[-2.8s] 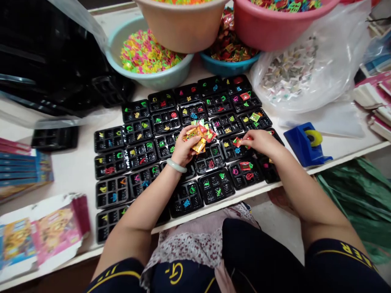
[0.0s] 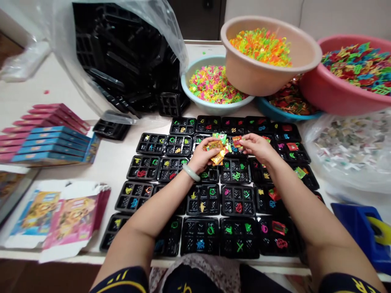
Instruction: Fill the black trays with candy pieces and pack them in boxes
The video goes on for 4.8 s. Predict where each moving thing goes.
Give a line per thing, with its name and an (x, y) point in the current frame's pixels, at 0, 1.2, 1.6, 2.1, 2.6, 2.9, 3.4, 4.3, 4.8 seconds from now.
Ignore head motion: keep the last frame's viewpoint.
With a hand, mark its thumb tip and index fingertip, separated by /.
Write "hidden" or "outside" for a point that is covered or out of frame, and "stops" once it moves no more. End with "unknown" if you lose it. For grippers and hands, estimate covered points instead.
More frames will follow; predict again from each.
bunch of colorful candy packets: (219, 149) (211, 160) (220, 177) (211, 180) (206, 183) (202, 188) (198, 204) (177, 231) (177, 219)
red candy packet: (237, 142) (237, 123) stops
green and orange candy packet: hidden hidden hidden hidden (247, 162) (242, 195) (246, 225) (242, 228) (240, 230)
left hand: (222, 150)/(219, 141) (212, 164)/(212, 153) (223, 180)/(226, 170) (216, 181)/(216, 168) (208, 184)/(207, 171) (206, 189)/(204, 175) (202, 207)/(200, 190) (182, 234)/(182, 214) (180, 221)/(181, 202)
right hand: (237, 139)/(241, 139) (225, 140)/(225, 140) (226, 169)/(231, 165) (244, 163)/(248, 163) (249, 163)/(253, 163) (245, 194)/(243, 190) (251, 226)/(248, 218) (193, 227)/(200, 223) (204, 199)/(207, 194)

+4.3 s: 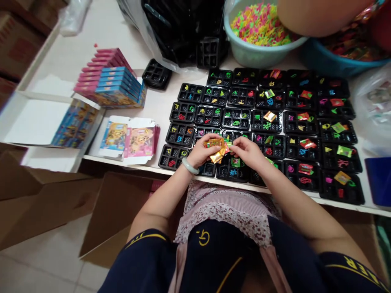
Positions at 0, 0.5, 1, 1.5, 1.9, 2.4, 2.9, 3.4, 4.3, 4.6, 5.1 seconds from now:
bunch of colorful candy packets: (217, 149) (217, 141) (213, 122) (205, 115) (216, 105) (222, 100) (213, 94) (207, 94) (193, 95) stops
red candy packet: hidden hidden hidden (249, 106) (248, 102) (246, 98) (245, 93) stops
orange candy packet: hidden hidden hidden hidden hidden (239, 95) (245, 76) stops
green candy packet: hidden hidden hidden hidden hidden hidden hidden (217, 84) (211, 76) (211, 78) (220, 70)
left hand: (222, 149)/(220, 139) (221, 139)/(219, 130) (219, 121)/(216, 112) (212, 112)/(208, 106) (222, 102)/(220, 91) (228, 97)/(225, 91) (218, 89)/(215, 89) (212, 89)/(210, 87) (197, 90)/(194, 88) (195, 91)/(192, 91) (198, 93)/(196, 91)
right hand: (229, 148)/(234, 149) (238, 134)/(240, 131) (238, 123)/(243, 124) (245, 104)/(247, 106) (235, 88)/(234, 87) (239, 82)/(240, 87) (238, 76)/(240, 74) (219, 82)/(223, 87) (219, 88)/(218, 90) (212, 79)/(214, 79) (214, 74)/(214, 73)

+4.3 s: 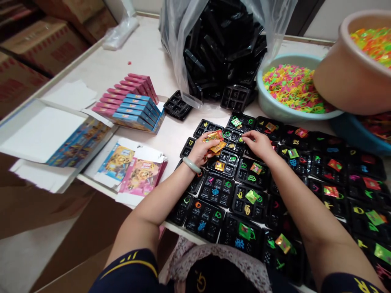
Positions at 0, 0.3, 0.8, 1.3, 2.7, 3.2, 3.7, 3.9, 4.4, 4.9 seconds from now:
bunch of colorful candy packets: (216, 142) (214, 144) (216, 144) (224, 152) (199, 162) (201, 194) (183, 207) (184, 210) (171, 213) (154, 210)
green candy packet: (236, 122) (236, 121) (246, 116) (247, 121) stops
red candy packet: hidden hidden hidden hidden (228, 162) (224, 173) (220, 183) stops
red-orange candy packet: hidden hidden hidden hidden hidden (212, 184) (210, 213) hidden hidden hidden
left hand: (221, 141)/(217, 133) (220, 142)/(215, 136) (221, 143)/(219, 137) (230, 148)/(226, 144) (206, 161)/(203, 156) (206, 195)/(206, 184) (190, 208)/(191, 197) (189, 210)/(189, 199) (176, 212)/(175, 202) (157, 206)/(155, 197)
right hand: (243, 136)/(241, 136) (236, 122)/(238, 121) (240, 120)/(240, 118) (231, 146)/(235, 145) (227, 159)/(227, 158) (213, 187)/(214, 184) (209, 215)/(212, 212) (191, 221)/(199, 214) (173, 218)/(185, 215) (184, 202)/(189, 202)

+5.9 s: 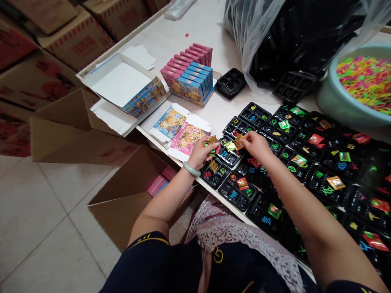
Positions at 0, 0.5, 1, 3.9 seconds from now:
bunch of colorful candy packets: (211, 144) (213, 139) (228, 139) hidden
orange candy packet: (239, 142) (250, 121) (262, 105) (262, 105)
left hand: (221, 144)/(216, 141) (222, 139)/(216, 137) (240, 144)/(233, 139) unknown
right hand: (241, 140)/(244, 142) (252, 121)/(254, 123) (254, 128)/(252, 125) outside

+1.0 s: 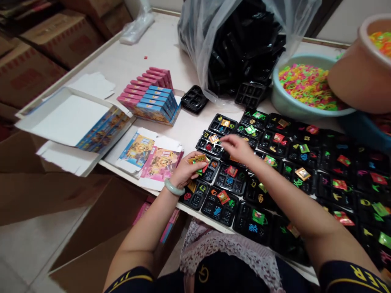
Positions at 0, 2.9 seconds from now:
right hand: (221, 143)/(220, 141) outside

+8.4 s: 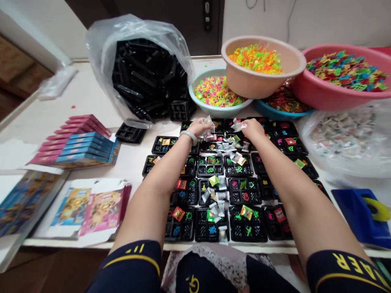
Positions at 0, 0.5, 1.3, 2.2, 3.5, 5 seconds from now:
bunch of white candy packets: (206, 126) (193, 126) (165, 145) (153, 195) (138, 193) (132, 213)
left hand: (216, 129)/(211, 125) (202, 125)/(197, 122) (178, 145)/(173, 136) (168, 194)/(168, 184) (146, 187)/(147, 179) (134, 202)/(137, 194)
right hand: (241, 127)/(240, 126) (270, 127)/(269, 125) (306, 161)/(303, 156) (156, 190)/(149, 180) (135, 182)/(130, 180) (139, 195)/(140, 192)

